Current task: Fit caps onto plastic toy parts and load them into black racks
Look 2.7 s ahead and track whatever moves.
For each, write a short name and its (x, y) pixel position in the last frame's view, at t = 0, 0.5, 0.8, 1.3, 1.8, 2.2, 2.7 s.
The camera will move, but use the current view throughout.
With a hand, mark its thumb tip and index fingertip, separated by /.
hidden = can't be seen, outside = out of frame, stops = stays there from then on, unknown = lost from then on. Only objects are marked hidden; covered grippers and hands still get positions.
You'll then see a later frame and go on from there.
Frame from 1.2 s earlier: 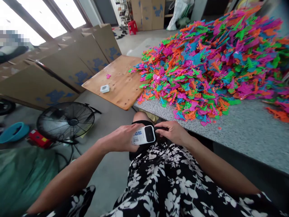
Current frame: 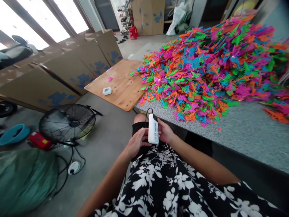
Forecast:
white power bank with black cable: (154, 129) (151, 133) (151, 135) (147, 137) stops
left hand: (144, 128)/(152, 130) (146, 130)/(153, 131) (144, 128)/(157, 131) stops
right hand: (156, 118)/(153, 125) (156, 120)/(153, 127) (155, 122)/(155, 128) (154, 124)/(151, 129) stops

